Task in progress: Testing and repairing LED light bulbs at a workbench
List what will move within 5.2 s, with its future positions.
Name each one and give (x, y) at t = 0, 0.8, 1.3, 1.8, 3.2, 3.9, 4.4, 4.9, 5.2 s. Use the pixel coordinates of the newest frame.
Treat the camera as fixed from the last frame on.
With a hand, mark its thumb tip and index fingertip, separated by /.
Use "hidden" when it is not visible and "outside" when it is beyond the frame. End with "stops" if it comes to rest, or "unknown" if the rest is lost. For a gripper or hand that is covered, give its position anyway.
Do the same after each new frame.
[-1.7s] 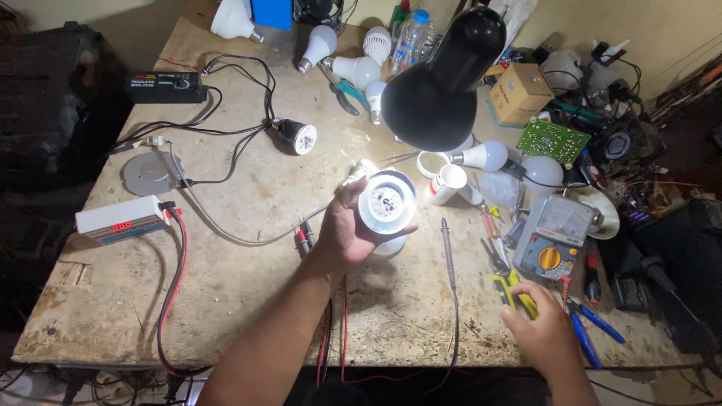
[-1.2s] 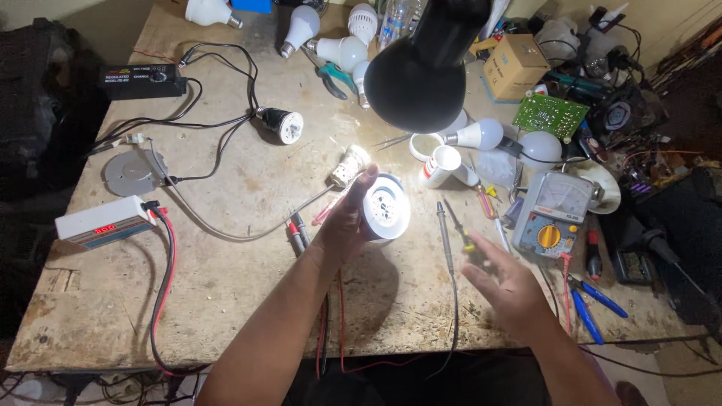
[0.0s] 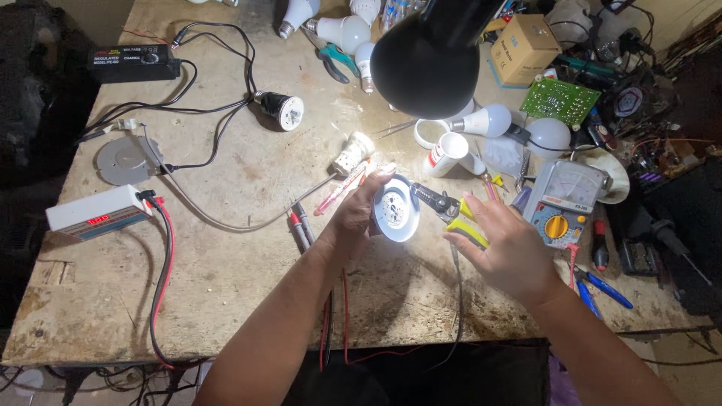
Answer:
yellow-handled wire stripper: (453, 213) (458, 213) (459, 215) (462, 216) (483, 232) (467, 222) (463, 224) (469, 229) (472, 226)
left hand: (390, 174)/(402, 189) (391, 169)/(405, 186) (390, 180)/(401, 193) (395, 175)/(404, 190) (384, 170)/(402, 184) (384, 176)/(411, 172) (394, 184)/(410, 193) (401, 184)/(416, 188) (365, 176)/(380, 176)
right hand: (444, 236)/(461, 192) (454, 240)/(465, 195) (459, 241)/(467, 200) (462, 245)/(472, 199) (474, 261)/(476, 207) (450, 242)/(466, 196) (450, 248)/(462, 200) (456, 253)/(462, 205) (456, 251)/(468, 200)

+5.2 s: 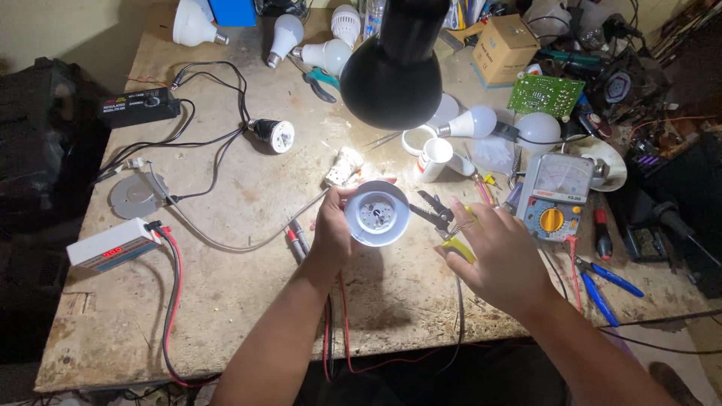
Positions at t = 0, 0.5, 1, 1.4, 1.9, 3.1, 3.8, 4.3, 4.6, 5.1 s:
flat LED bulb body with screw base: (377, 213) (368, 208) (340, 184) (322, 175) (357, 203) (374, 205) (359, 204) (378, 198) (381, 196) (373, 190)
white round diffuser cover: hidden hidden (373, 217) (367, 216) (373, 198) (384, 204) (364, 195) (384, 185) (382, 183) (376, 176)
yellow-handled wire stripper: (449, 227) (465, 215) (476, 214) stops
left hand: (350, 188)/(365, 186) (345, 184)/(362, 171) (310, 165)/(329, 151) (291, 160)/(318, 156) (341, 186)/(350, 180) (378, 181)/(387, 184) (340, 168)/(345, 189) (370, 185)/(377, 165) (363, 180)/(368, 177) (366, 173)/(365, 167)
right hand: (445, 252)/(451, 202) (453, 238)/(470, 199) (397, 236)/(400, 202) (359, 241)/(356, 191) (361, 233)/(376, 173) (396, 182)/(385, 179) (368, 212)/(363, 189) (383, 206)/(390, 169) (388, 195)/(381, 178) (385, 191)/(381, 177)

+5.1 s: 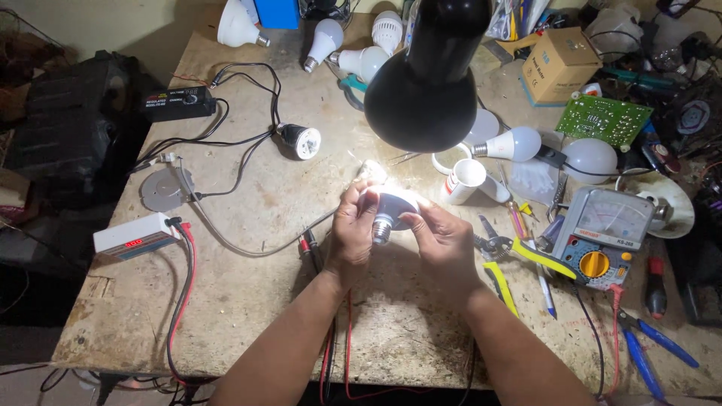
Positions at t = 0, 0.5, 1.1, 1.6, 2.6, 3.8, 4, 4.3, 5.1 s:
flat LED bulb body with screw base: (390, 211) (384, 203) (389, 208) (403, 218) (417, 201) (405, 205) (413, 206) (415, 214) (311, 140)
white round diffuser cover: (396, 195) (390, 183) (401, 197) (409, 208) (431, 198) (419, 206) (429, 205) (433, 214) (309, 126)
white test socket with cord: (369, 175) (369, 175) (369, 175) (363, 182) (390, 206) (375, 205) (381, 207) (385, 211) (314, 167)
left hand: (385, 192)/(385, 184) (357, 182)/(364, 174) (380, 187)/(374, 176) (368, 204)/(354, 173) (387, 224)/(401, 196) (385, 224)/(384, 197) (388, 224)/(387, 199) (395, 227)/(395, 202) (325, 159)/(307, 163)
right hand: (402, 214)/(400, 198) (392, 218)/(396, 200) (394, 221)/(394, 198) (411, 223)/(412, 207) (404, 218)/(442, 174) (403, 255)/(437, 180) (443, 197)/(446, 193) (404, 211)/(425, 190) (408, 223)/(409, 200)

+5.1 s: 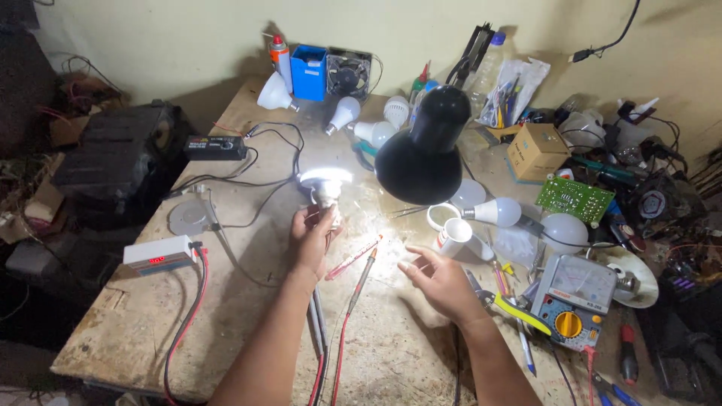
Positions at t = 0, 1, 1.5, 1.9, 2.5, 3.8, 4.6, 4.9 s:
flat LED bulb body with screw base: (326, 188) (335, 201) (383, 239) (407, 254) (395, 245) (407, 256) (391, 265) (390, 268)
white round diffuser cover: (326, 177) (336, 189) (392, 234) (418, 252) (402, 237) (418, 253) (401, 265) (400, 269)
white test socket with cord: (325, 212) (332, 218) (364, 244) (390, 254) hidden (386, 259) (378, 264) (379, 267)
left hand: (336, 205)/(319, 207) (342, 228)/(327, 228) (360, 257)/(364, 226) (379, 277)/(395, 250) (375, 252)/(369, 230) (381, 272)/(389, 249) (371, 271)/(378, 263) (371, 271)/(377, 264)
right hand: (403, 267)/(405, 248) (399, 274)/(401, 256) (401, 258)/(401, 238) (399, 260)/(419, 228) (391, 283)/(381, 274) (387, 260)/(401, 251) (394, 279)/(411, 233) (393, 298)/(394, 238)

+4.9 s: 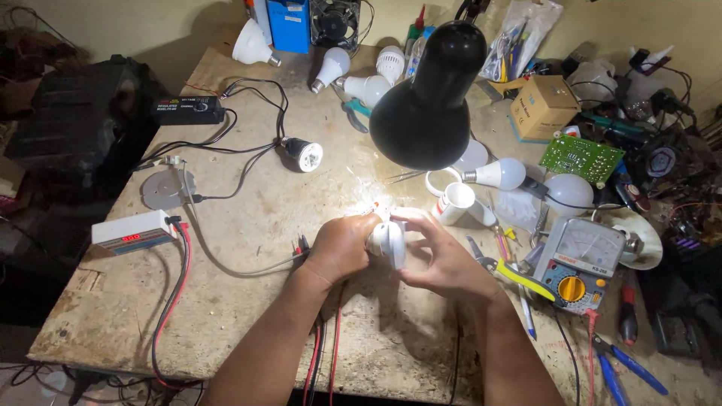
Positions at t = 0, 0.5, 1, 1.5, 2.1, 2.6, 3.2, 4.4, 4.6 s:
flat LED bulb body with screw base: (386, 241) (392, 243) (384, 238) (392, 242) (385, 237) (387, 239) (397, 217) (251, 195) (253, 189)
white round diffuser cover: (397, 242) (406, 242) (395, 240) (405, 241) (396, 239) (400, 239) (410, 218) (274, 190) (275, 186)
white test socket with cord: (373, 239) (378, 239) (372, 236) (377, 238) (373, 235) (374, 238) (357, 211) (218, 206) (239, 204)
left hand: (365, 244)/(372, 236) (367, 241)/(384, 231) (363, 238)/(375, 227) (369, 238)/(382, 234) (361, 237)/(372, 232) (364, 243)/(377, 231) (366, 231)/(340, 192) (230, 177)/(216, 199) (254, 185)/(239, 200)
right hand: (390, 274)/(390, 209) (392, 242)/(403, 221) (391, 277)/(385, 217) (398, 243)/(400, 225) (390, 279)/(401, 213) (389, 273)/(395, 212) (390, 247)/(419, 194) (301, 172)/(322, 141) (297, 170)/(318, 151)

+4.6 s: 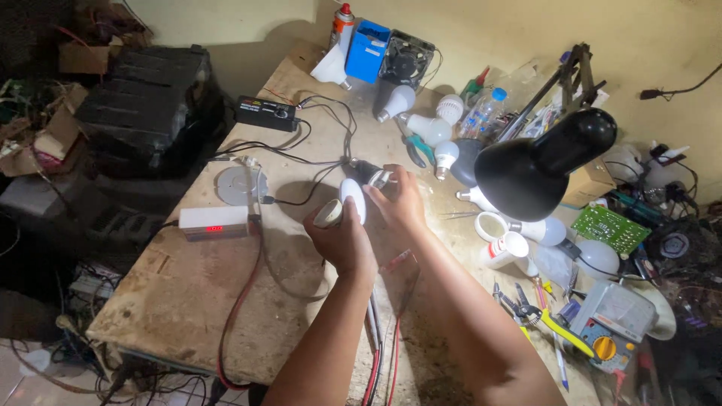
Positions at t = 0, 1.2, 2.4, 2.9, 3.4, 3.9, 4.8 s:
white test socket with cord: (328, 214) (415, 234) (416, 241) (417, 244) (418, 242) (418, 244) (424, 248)
black LED bulb without cover: (371, 175) (396, 161) stops
left hand: (349, 199)/(326, 210) (417, 246)/(413, 232) (423, 236)/(416, 240) (424, 236)/(418, 238) (417, 236)/(419, 236) (414, 247)/(420, 236) (422, 245)/(423, 246)
right hand: (367, 190)/(388, 176) (492, 172)/(517, 144) (443, 281)/(464, 230) (452, 269)/(454, 249) (450, 287)/(474, 230) (467, 264)/(469, 239) (454, 276)/(467, 247)

